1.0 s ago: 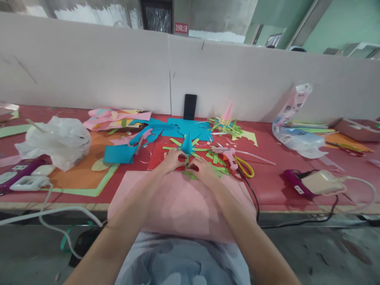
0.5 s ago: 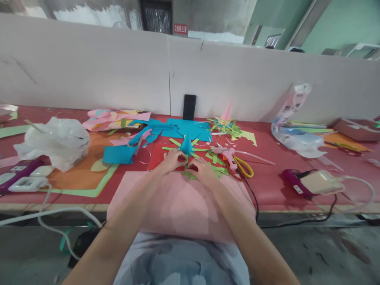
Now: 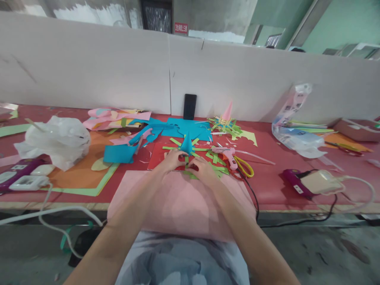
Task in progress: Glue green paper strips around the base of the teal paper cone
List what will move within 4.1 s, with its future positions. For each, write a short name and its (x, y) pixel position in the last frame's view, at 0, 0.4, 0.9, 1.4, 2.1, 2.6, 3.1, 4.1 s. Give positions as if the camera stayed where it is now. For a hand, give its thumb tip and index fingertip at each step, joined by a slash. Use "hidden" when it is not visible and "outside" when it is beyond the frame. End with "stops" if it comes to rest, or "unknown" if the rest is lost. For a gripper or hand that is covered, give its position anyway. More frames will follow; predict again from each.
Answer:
teal paper cone with green strips: (187, 145) (187, 145) (187, 145) (187, 144) (187, 145) (187, 140) (182, 128) (187, 146)
pink hot glue gun: (229, 156) (229, 156) (229, 156) (229, 156) (229, 154) (235, 148) (237, 147) (226, 147)
left hand: (187, 163)/(188, 156) (186, 163)/(186, 158) (187, 163)/(186, 157) (187, 162)/(187, 156) (191, 134)/(189, 132) (187, 127)/(185, 128) (176, 114)/(176, 116) (182, 149)/(179, 145)
right hand: (187, 169)/(189, 169) (186, 169)/(189, 169) (187, 169)/(189, 169) (192, 161)/(195, 164) (224, 156)/(232, 157) (230, 152)/(237, 152) (231, 150)/(238, 151) (220, 152)/(228, 149)

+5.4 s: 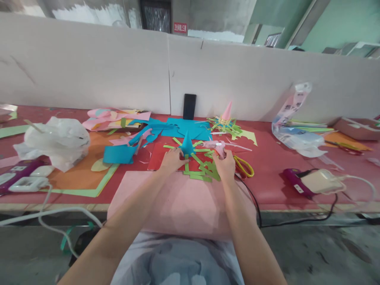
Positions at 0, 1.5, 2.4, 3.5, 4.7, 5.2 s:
pink hot glue gun: (219, 148) (208, 151) (207, 151) (207, 151) (227, 153) (229, 156)
right hand: (214, 154)/(221, 150) (205, 158)/(211, 154) (206, 158)/(211, 154) (208, 159)/(210, 153) (221, 151)/(222, 151) (190, 164)/(192, 169)

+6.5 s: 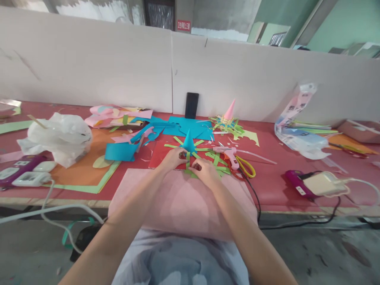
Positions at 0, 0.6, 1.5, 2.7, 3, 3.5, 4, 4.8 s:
left hand: (188, 161)/(187, 155) (188, 161)/(186, 154) (188, 161)/(189, 158) (186, 163)/(188, 155) (186, 162)/(188, 155) (186, 163)/(188, 155) (184, 145)/(183, 139) (188, 123)/(187, 126)
right hand: (189, 168)/(193, 169) (190, 165)/(193, 167) (189, 167)/(189, 168) (191, 168)/(189, 168) (191, 167)/(190, 168) (195, 160)/(192, 162) (219, 150)/(215, 154) (218, 150)/(213, 156)

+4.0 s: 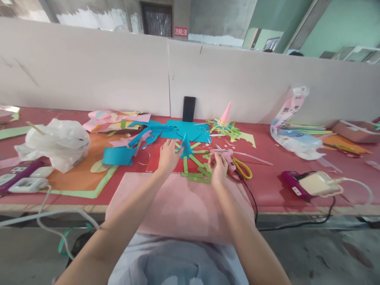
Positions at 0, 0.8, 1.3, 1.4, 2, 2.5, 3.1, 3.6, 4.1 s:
left hand: (182, 147)/(180, 142) (185, 127)/(184, 129) (188, 132)/(187, 134) (189, 133)/(188, 135) (190, 136)/(189, 134) (187, 161)/(187, 162) (185, 164)/(186, 164) stops
right hand: (216, 153)/(212, 157) (214, 152)/(210, 158) (206, 156)/(201, 163) (203, 157)/(197, 165) (197, 159)/(196, 169) (210, 154)/(204, 161) (192, 163)/(187, 172) stops

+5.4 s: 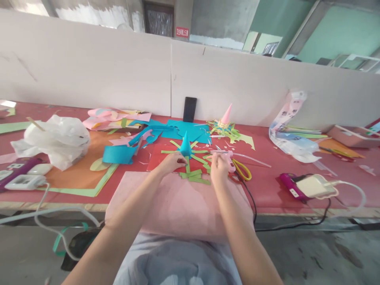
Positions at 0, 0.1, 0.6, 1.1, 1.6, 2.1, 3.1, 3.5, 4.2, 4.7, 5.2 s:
pink hot glue gun: (229, 160) (229, 158) (228, 158) (222, 148) (221, 150) (219, 151) (209, 153) (208, 153) (208, 154) (209, 154) (226, 151)
left hand: (185, 165)/(187, 165) (186, 164)/(187, 164) (180, 157)/(181, 156) (181, 157)/(182, 155) (189, 161)/(184, 158) (185, 161)/(184, 158) (186, 164)/(183, 162) stops
right hand: (215, 155)/(208, 159) (228, 154)/(224, 156) (227, 159)/(230, 161) (224, 153)/(226, 154) (221, 153)/(223, 155) (214, 155)/(222, 155) (207, 162)/(212, 157) (208, 161)/(212, 156) (208, 162)/(211, 157) (209, 163)/(212, 157) (222, 157)/(230, 154)

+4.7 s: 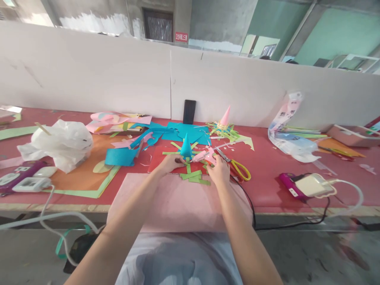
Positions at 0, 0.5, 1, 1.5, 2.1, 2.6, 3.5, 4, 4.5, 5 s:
pink hot glue gun: (208, 155) (225, 152) (231, 154) (224, 153) (207, 156) (223, 153) (231, 162) stops
right hand: (209, 164)/(212, 158) (222, 158)/(229, 155) (227, 158)/(234, 160) (220, 157)/(226, 155) (207, 163)/(211, 158) (221, 159)/(226, 156) (192, 166)/(194, 169) (190, 168)/(194, 171) stops

